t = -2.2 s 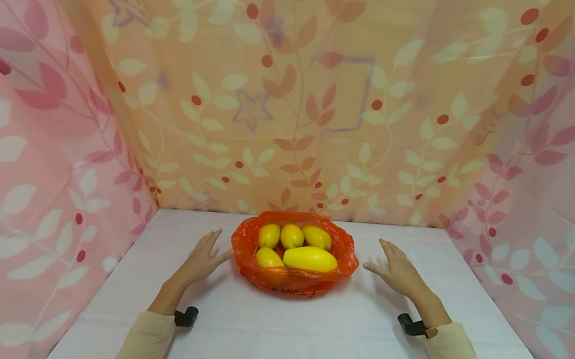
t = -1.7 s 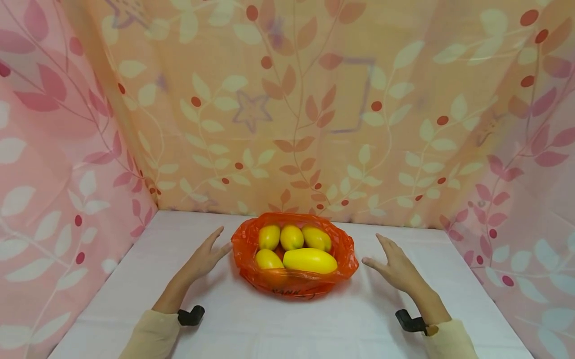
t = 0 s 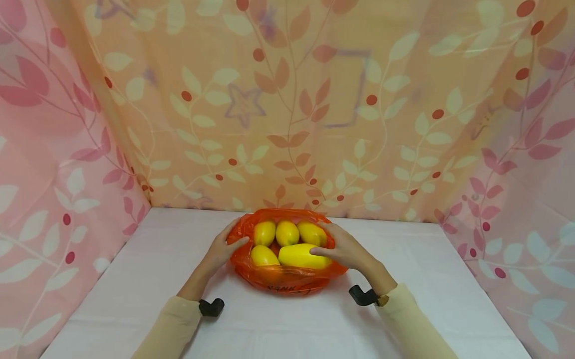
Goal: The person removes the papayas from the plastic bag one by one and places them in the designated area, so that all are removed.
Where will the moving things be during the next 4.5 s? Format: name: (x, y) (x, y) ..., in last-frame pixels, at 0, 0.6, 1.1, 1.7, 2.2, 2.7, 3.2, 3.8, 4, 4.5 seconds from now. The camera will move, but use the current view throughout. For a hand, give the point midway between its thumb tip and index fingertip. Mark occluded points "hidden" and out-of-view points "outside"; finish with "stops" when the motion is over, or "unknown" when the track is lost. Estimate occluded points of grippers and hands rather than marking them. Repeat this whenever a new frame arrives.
large yellow papaya: (305, 257) (305, 257) (302, 260) (301, 261) (302, 259) (306, 249) (317, 233) (334, 215) (340, 211) (353, 209)
right hand: (313, 238) (301, 251) (299, 259) (299, 260) (300, 258) (305, 247) (314, 230) (334, 214) (340, 208) (352, 205)

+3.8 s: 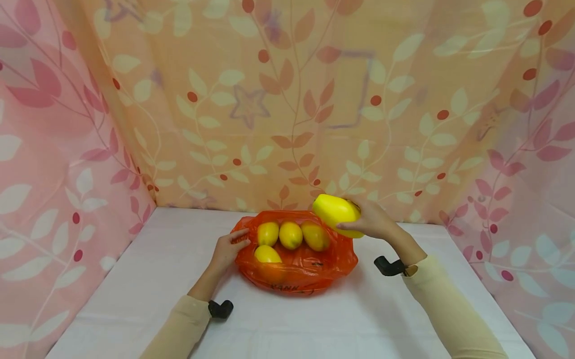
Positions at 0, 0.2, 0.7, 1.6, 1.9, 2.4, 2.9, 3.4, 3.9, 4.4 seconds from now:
large yellow papaya: (338, 215) (344, 212) (357, 209) (367, 225) stops
right hand: (337, 214) (344, 209) (356, 206) (365, 220) (365, 223) (365, 222) (365, 222) (365, 223) (365, 207) (336, 204)

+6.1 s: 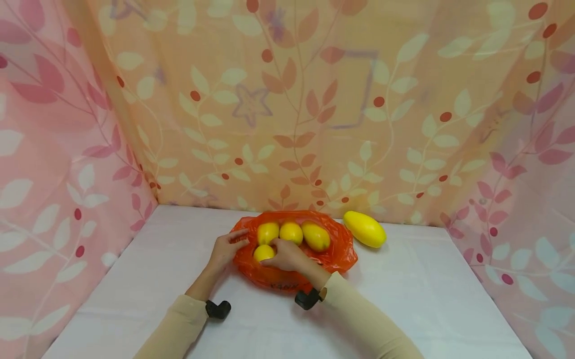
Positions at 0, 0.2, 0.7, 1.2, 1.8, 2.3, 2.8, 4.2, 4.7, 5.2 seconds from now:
yellow papaya with green tip: (268, 258) (268, 259) (269, 256) (275, 248) (283, 238) (297, 221) (322, 207) (389, 213) (397, 221) (395, 228)
right hand: (263, 257) (262, 259) (264, 255) (269, 243) (277, 232) (289, 215) (315, 200) (386, 205) (396, 213) (392, 220)

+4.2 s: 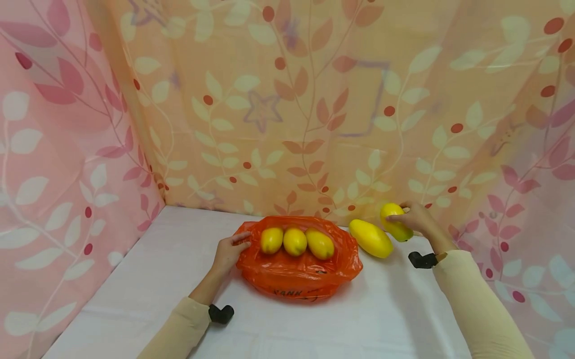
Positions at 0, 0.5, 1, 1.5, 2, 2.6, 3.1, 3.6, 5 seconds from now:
yellow papaya with green tip: (396, 222) (404, 231) (402, 238) stops
right hand: (394, 214) (403, 223) (399, 230) (402, 233) (404, 233) (407, 233) (408, 234) (406, 234) (372, 200)

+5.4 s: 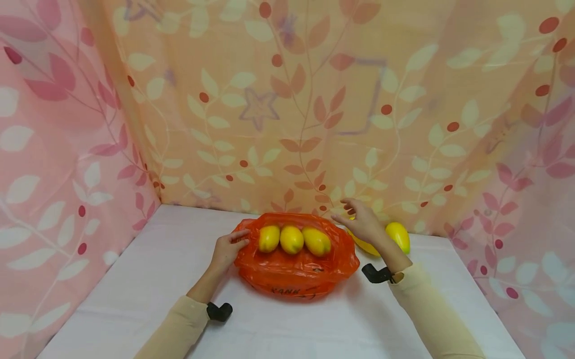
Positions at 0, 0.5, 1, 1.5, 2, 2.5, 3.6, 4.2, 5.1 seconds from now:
small yellow papaya: (316, 241) (316, 241) (318, 241) (318, 243) (316, 241) (322, 225) (378, 207) (401, 211) (424, 228)
right hand: (336, 209) (315, 227) (311, 237) (310, 238) (311, 236) (319, 220) (376, 200) (402, 206) (424, 223)

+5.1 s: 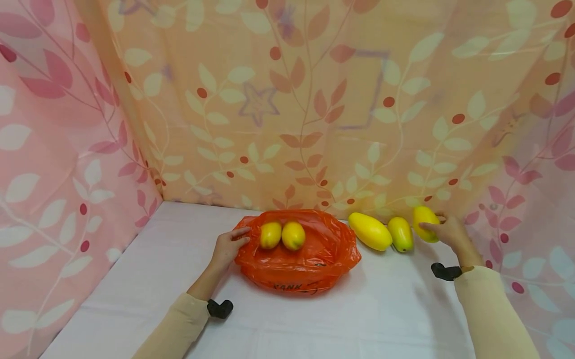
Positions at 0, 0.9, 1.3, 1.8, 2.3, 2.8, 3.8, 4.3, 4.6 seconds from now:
small yellow papaya: (428, 224) (427, 238) stops
right hand: (428, 219) (430, 235) stops

